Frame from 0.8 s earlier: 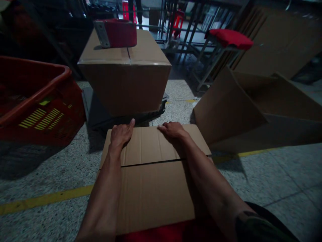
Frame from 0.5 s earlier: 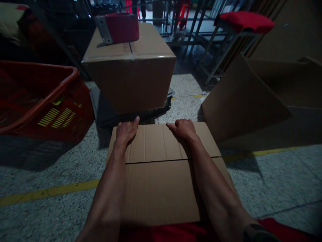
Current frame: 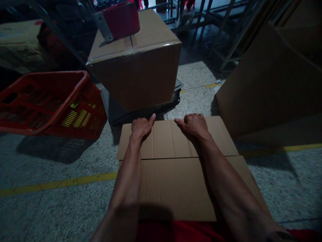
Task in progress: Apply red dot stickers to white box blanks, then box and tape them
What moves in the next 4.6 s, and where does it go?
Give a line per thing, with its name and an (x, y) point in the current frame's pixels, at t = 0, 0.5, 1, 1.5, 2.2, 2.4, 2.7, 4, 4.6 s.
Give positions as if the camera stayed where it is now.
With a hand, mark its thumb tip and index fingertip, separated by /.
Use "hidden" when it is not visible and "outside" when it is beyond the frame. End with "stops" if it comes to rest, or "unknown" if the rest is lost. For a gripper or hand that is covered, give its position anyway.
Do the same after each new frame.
left hand: (156, 116)/(147, 126) (155, 118)/(149, 127) (157, 119)/(151, 127) (156, 119)/(152, 125) (156, 117)/(152, 122) (159, 118)/(156, 122) (160, 119)/(156, 125) (168, 120)/(163, 123) (160, 120)/(155, 124)
right hand: (176, 120)/(186, 122) (179, 122)/(189, 125) (182, 124)/(191, 129) (170, 122)/(176, 125) (165, 122)/(172, 126) (167, 121)/(171, 125) unknown

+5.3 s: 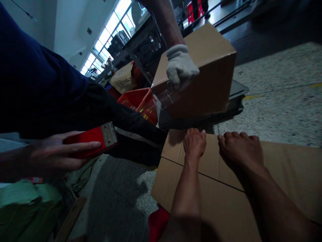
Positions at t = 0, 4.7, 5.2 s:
right hand: (219, 138)/(225, 141) (304, 226)/outside (257, 141)/(255, 138)

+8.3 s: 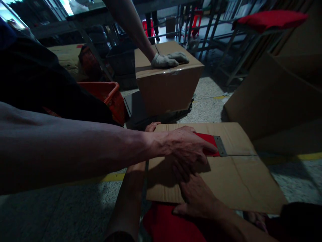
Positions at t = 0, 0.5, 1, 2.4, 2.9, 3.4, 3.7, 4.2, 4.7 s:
right hand: (174, 206)/(172, 166) (180, 202)/(172, 170) (179, 201)/(171, 171) (154, 177)/(156, 152) (153, 176)/(157, 151) (153, 176)/(158, 151) (156, 174)/(158, 152) (175, 178)/(177, 156) (230, 167)/(239, 154)

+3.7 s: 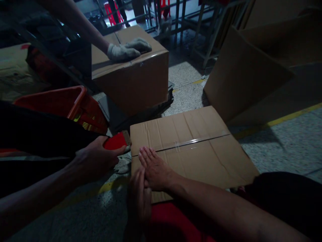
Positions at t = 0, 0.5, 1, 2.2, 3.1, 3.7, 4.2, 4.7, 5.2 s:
red tape dispenser: (116, 143) (116, 143) (116, 143) (194, 134) (228, 137) (223, 157) (240, 164) (273, 160) (221, 135)
right hand: (139, 180)/(139, 157) (158, 179)/(159, 155) (209, 154)/(216, 139) (205, 154)/(190, 146) (237, 136)/(225, 137) (245, 153)/(235, 160) (280, 157)/(277, 170) outside (250, 117)/(248, 130)

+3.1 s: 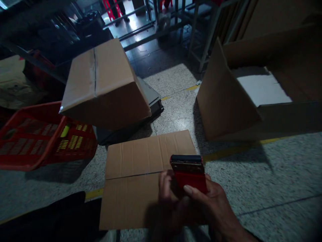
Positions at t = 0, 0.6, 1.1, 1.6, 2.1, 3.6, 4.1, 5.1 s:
red tape dispenser: (189, 176) (183, 191) (189, 208) (207, 218) (186, 168) (191, 160) outside outside
right hand: (186, 185)/(183, 178) (191, 204)/(186, 205) (209, 228)/(209, 235) outside (206, 163)/(203, 177) (198, 155)/(198, 164) outside outside

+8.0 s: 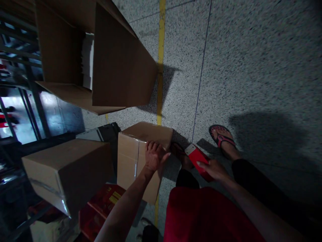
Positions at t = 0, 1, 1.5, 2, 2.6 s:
red tape dispenser: (199, 163) (204, 162) hidden hidden outside
left hand: (169, 154)/(163, 146) (168, 148)/(165, 143) (159, 144)/(156, 133) (164, 170)/(155, 159) outside/(113, 237)

